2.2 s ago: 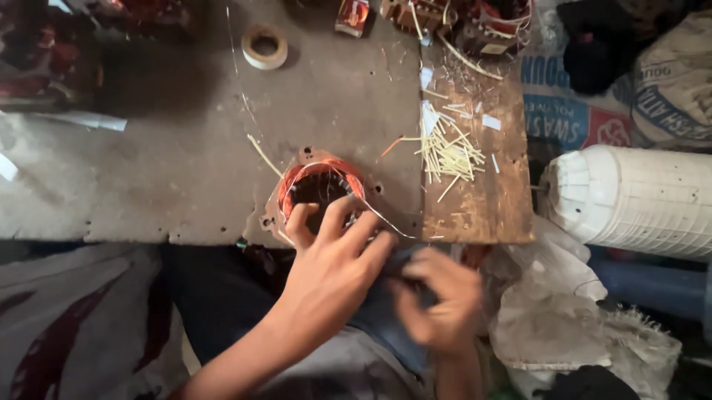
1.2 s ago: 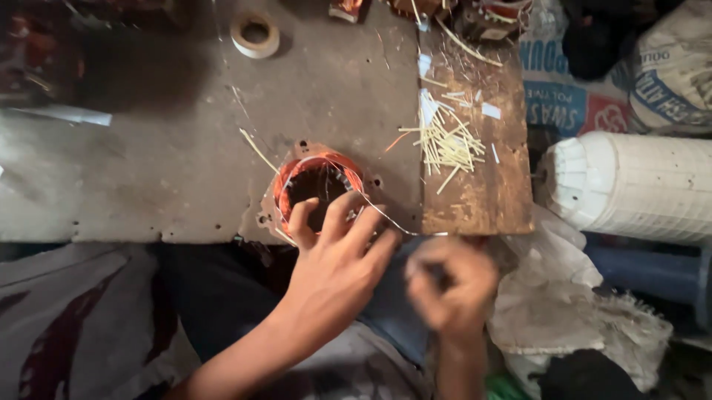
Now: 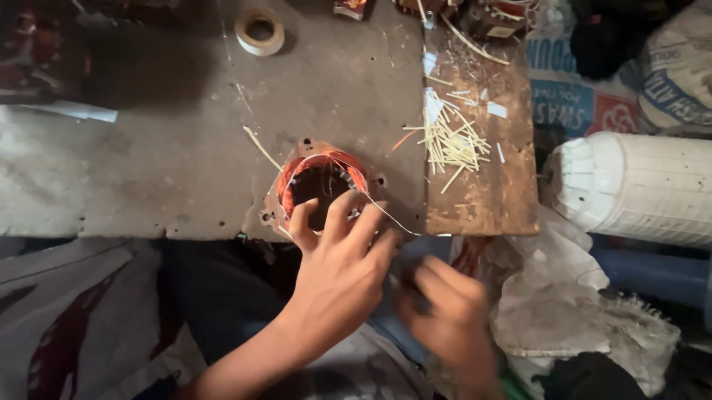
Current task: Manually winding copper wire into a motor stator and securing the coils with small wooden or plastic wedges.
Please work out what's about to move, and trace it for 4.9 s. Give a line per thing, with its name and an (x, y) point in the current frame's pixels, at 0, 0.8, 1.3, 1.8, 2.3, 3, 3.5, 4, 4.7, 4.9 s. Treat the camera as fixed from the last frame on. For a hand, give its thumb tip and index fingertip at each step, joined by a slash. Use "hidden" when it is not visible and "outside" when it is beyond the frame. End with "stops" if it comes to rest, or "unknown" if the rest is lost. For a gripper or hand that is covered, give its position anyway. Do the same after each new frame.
left hand: (375, 258)/(392, 236) (374, 262)/(391, 237) (374, 263)/(395, 250) (382, 263)/(397, 246) (374, 263)/(393, 247) (344, 242)/(342, 229) (359, 244)/(361, 233) (361, 242)/(360, 233) (345, 228)/(354, 211) (355, 238)/(346, 204)
right hand: (413, 276)/(422, 270) (413, 263)/(419, 252) (408, 264)/(416, 258) (396, 278)/(402, 268) (395, 283)/(404, 272) (481, 234)/(499, 228) (394, 246)/(397, 240) (411, 220)/(396, 244) (388, 247)/(389, 243) (401, 261)/(402, 256)

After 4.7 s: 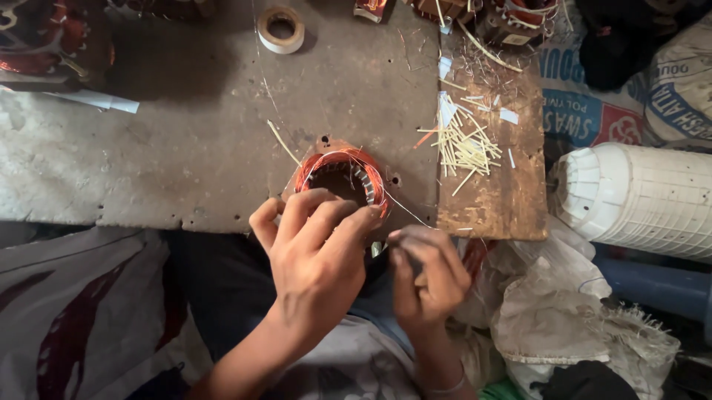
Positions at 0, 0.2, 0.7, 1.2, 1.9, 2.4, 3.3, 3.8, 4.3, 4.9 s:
thin cream insulating sleeve: hidden hidden hidden hidden hidden hidden hidden hidden (485, 191) (529, 340)
left hand: (361, 224)/(373, 207) (371, 234)/(365, 200) (375, 215)/(380, 209) (343, 236)/(350, 208) (331, 232)/(339, 211) (319, 250)/(338, 224) (350, 277)/(288, 214) (329, 245)/(330, 237) (318, 265)/(338, 246) (450, 331)/(472, 313)
right hand: (402, 245)/(403, 241) (413, 260)/(414, 254) (387, 289)/(390, 285) (393, 263)/(396, 245) (387, 234)/(390, 194) (371, 233)/(367, 221) (412, 241)/(417, 200) (481, 208)/(470, 183) (487, 194)/(485, 189) (528, 348)/(526, 328)

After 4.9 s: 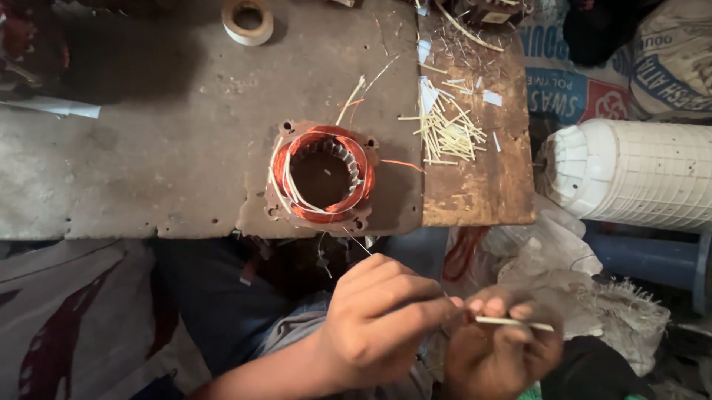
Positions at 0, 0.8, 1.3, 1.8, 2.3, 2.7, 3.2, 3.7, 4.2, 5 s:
thin cream insulating sleeve: (514, 323) (524, 353) (497, 321) (423, 290) (442, 331) (420, 308) (357, 266) (342, 251) (319, 249) (320, 243)
left hand: (431, 321)/(452, 302) (447, 335)/(462, 313) (418, 309)/(455, 268) (385, 278)/(390, 266) (381, 308)/(389, 299) (391, 291)/(395, 279) (341, 265)/(342, 255) (348, 277)/(345, 274) (330, 273)/(326, 269) (348, 269)/(337, 255)
right hand: (513, 332)/(511, 312) (522, 358)/(526, 346) (488, 314)/(487, 306) (416, 285)/(422, 282) (441, 333)/(441, 313) (421, 306)/(421, 295) (385, 350)/(390, 341) (370, 279)/(403, 204) (315, 253)/(375, 166) (374, 177)/(377, 173)

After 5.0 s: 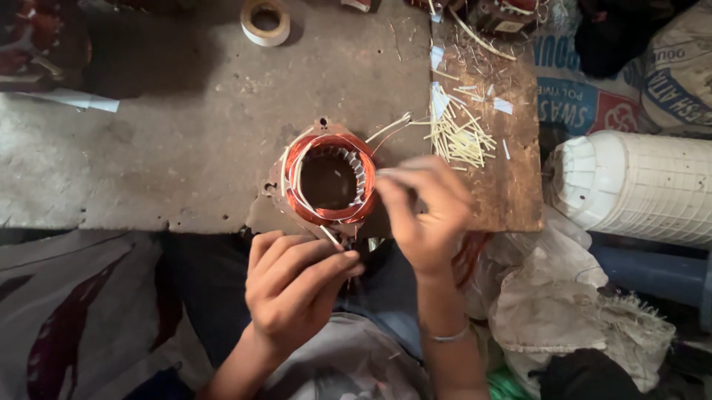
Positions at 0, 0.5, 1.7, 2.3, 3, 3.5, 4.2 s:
left hand: (359, 266)/(348, 252) (371, 255)/(380, 224) (368, 237)/(382, 215) (367, 237)/(381, 215) (366, 237)/(375, 214) (365, 238)/(378, 214) (365, 230)/(381, 219)
right hand: (386, 175)/(390, 171) (416, 242)/(422, 229) (391, 243)/(397, 237) (399, 227)/(405, 227) (390, 237)/(399, 232) (386, 242)/(400, 239) (404, 241)/(412, 225)

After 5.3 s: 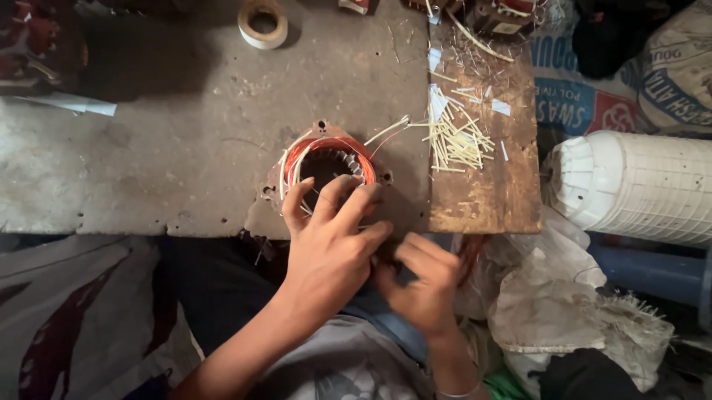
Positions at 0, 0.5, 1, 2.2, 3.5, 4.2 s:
left hand: (367, 238)/(383, 229) (366, 241)/(383, 228) (367, 237)/(383, 226) (333, 269)/(341, 257) (317, 248)/(326, 229) (343, 247)/(336, 239)
right hand: (391, 254)/(403, 248) (392, 255)/(400, 251) (391, 255)/(401, 252) (525, 150)/(539, 150) (421, 211)/(408, 178) (390, 239)/(401, 204)

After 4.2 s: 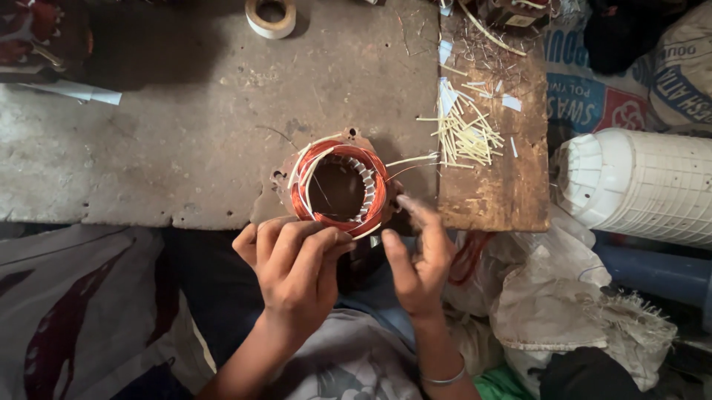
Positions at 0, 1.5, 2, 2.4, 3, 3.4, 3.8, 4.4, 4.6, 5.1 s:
thin cream insulating sleeve: hidden (483, 165) (542, 366) outside (549, 384) (537, 375) (522, 352) (503, 348) (496, 344) (483, 339)
left hand: (348, 240)/(341, 232) (354, 287)/(373, 273) (451, 353)/(472, 330) (484, 366)/(517, 357) (480, 345)/(500, 344) (469, 355)/(486, 337) (453, 353)/(478, 318) (442, 356)/(460, 327) (452, 360)/(458, 326) (420, 338)/(449, 303)
right hand: (395, 233)/(407, 198) (476, 176)/(483, 171) (525, 369)/(537, 354) outside/(557, 384) (528, 367)/(534, 354) (517, 364)/(519, 350) (508, 347)/(505, 338) (495, 343)/(496, 335) (493, 356)/(485, 336) (476, 343)/(487, 330)

